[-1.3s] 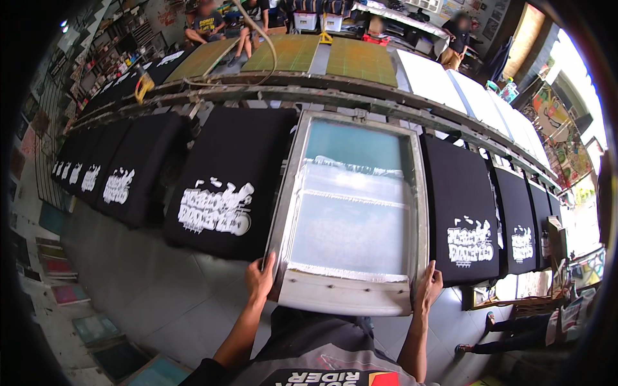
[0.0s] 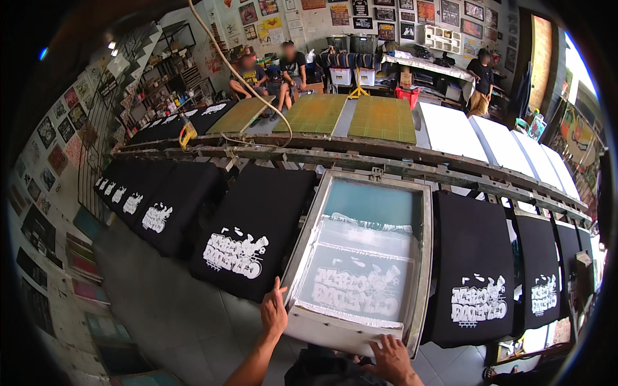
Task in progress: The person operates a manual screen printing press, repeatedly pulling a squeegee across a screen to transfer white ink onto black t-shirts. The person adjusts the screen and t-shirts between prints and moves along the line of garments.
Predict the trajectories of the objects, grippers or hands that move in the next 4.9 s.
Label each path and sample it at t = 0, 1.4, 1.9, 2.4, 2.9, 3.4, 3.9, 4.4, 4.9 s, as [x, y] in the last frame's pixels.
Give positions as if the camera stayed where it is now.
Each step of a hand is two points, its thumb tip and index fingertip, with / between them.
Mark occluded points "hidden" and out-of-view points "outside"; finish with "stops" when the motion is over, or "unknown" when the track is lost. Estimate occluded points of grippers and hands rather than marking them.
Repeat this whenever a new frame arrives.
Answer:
aluminium squeegee: [338, 332] [347, 324] [366, 262] [363, 262] [345, 328] [349, 314] [359, 285] [343, 337] [372, 247]
left hand: [280, 291]/[282, 283] [300, 317]/[311, 312] [325, 260]/[329, 251] [320, 251]/[326, 246] [298, 324]/[310, 313] [303, 310]/[315, 300] [321, 283]/[314, 273] [299, 331]/[307, 323] [335, 248]/[326, 236]
right hand: [362, 363]/[374, 340] [392, 335]/[394, 332] [408, 270]/[410, 264] [403, 267]/[406, 266] [393, 344]/[393, 335] [397, 327]/[397, 319] [405, 295]/[410, 289] [392, 348]/[391, 342] [407, 263]/[414, 250]

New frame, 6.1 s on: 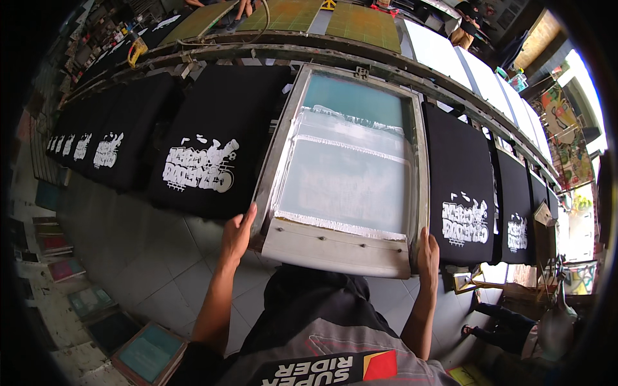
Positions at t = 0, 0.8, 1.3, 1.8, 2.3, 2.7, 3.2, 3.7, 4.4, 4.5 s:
metal-framed printing screen with teal mesh: [348, 164] [431, 200] [454, 217] [459, 203] [464, 193] [461, 192] [465, 196] stops
aluminium squeegee: [336, 249] [408, 291] [441, 295] [451, 276] [457, 266] [452, 264] [456, 261] [464, 264] stops
left hand: [257, 205]/[242, 232] [363, 246]/[349, 252] [404, 264]/[389, 271] [409, 247]/[398, 252] [419, 233]/[406, 238] [416, 230]/[403, 237] [395, 231]/[386, 226] [465, 243]/[465, 232] outside outside
right hand: [425, 227]/[420, 238] [483, 266]/[474, 273] [499, 264]/[490, 271] [501, 244]/[493, 252] [504, 236]/[494, 247] [499, 239]/[491, 245] [496, 251]/[501, 249] outside outside outside

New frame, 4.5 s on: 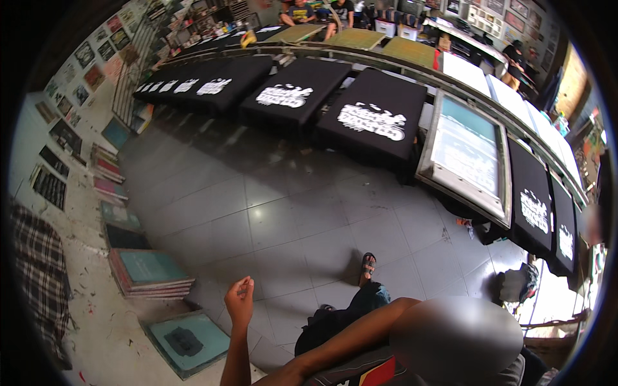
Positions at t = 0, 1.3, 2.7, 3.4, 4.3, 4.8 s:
left hand: [252, 280]/[250, 277] [253, 310]/[252, 317] [188, 232]/[190, 240] [173, 130]/[177, 132] [188, 91]/[191, 88] [189, 92]/[193, 92]
right hand: outside [171, 273]/[194, 287] [286, 211]/[290, 213] [234, 104]/[238, 109] [228, 97]/[237, 99] [223, 95]/[232, 97]

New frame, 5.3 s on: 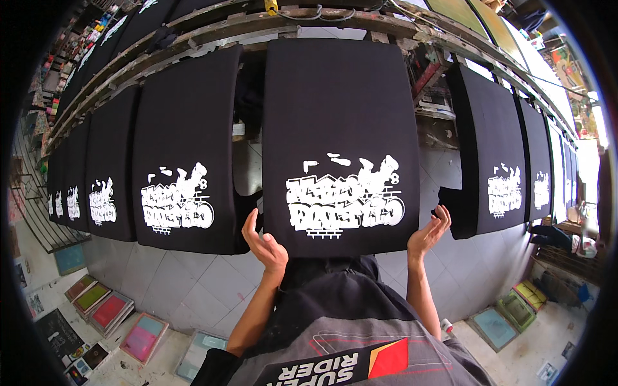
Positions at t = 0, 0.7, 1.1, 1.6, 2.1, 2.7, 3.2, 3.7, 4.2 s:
left hand: [266, 231]/[255, 211] [262, 235]/[255, 212] [348, 271]/[326, 223] [441, 339]/[456, 306] [442, 338]/[463, 326] [398, 260]/[391, 248] [449, 263]/[442, 258] [458, 263]/[453, 261] [490, 261]/[483, 260]
right hand: [438, 217]/[438, 205] [440, 215]/[440, 205] [445, 250]/[439, 231] [460, 296]/[450, 280] [465, 332]/[457, 311] [450, 352]/[450, 341] [416, 330]/[408, 329] [437, 324]/[430, 324] [467, 311]/[462, 312]

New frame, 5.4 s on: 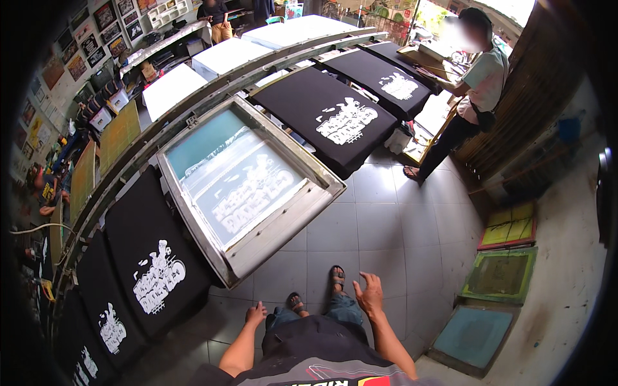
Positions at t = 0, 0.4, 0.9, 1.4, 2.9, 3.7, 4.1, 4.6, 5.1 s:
aluminium squeegee: [277, 227] [277, 227] [277, 227] [275, 226] [222, 162] [244, 201] [247, 167] [231, 161] [263, 179]
left hand: [261, 301]/[265, 306] [266, 311]/[269, 318] [276, 291]/[274, 294] [261, 247]/[238, 234] [198, 184]/[191, 181] [250, 230]/[239, 233] [241, 204]/[230, 204] [205, 179]/[198, 174] [215, 171]/[228, 166]
right hand: [355, 283]/[361, 274] [331, 240]/[330, 211] [315, 225]/[303, 214] [316, 207]/[305, 198] [252, 142]/[247, 134] [239, 157]/[236, 161] [256, 134]/[250, 130] [261, 143]/[258, 134] [299, 182]/[300, 178]

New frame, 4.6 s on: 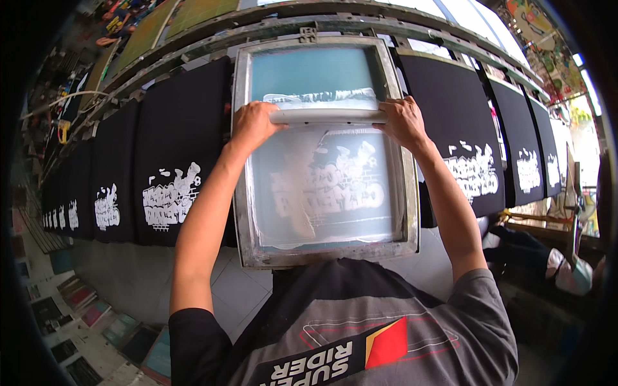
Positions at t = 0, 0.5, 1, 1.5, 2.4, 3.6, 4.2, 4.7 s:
aluminium squeegee: [328, 117] [351, 170] [314, 165] [322, 118] [334, 258] [331, 214] [333, 259] [330, 147]
left hand: [284, 126]/[278, 114] [302, 123]/[322, 127] [262, 148]/[270, 141] [281, 128]/[270, 119] [287, 267]/[285, 252] [281, 222]/[281, 214] [284, 267]/[288, 256] [278, 157]/[275, 147]
right hand: [376, 125]/[381, 112] [386, 210]/[390, 209] [367, 189]/[375, 184] [370, 120]/[375, 111] [393, 253]/[390, 244] [390, 215]/[389, 207] [391, 255]/[388, 245] [381, 146]/[383, 139]

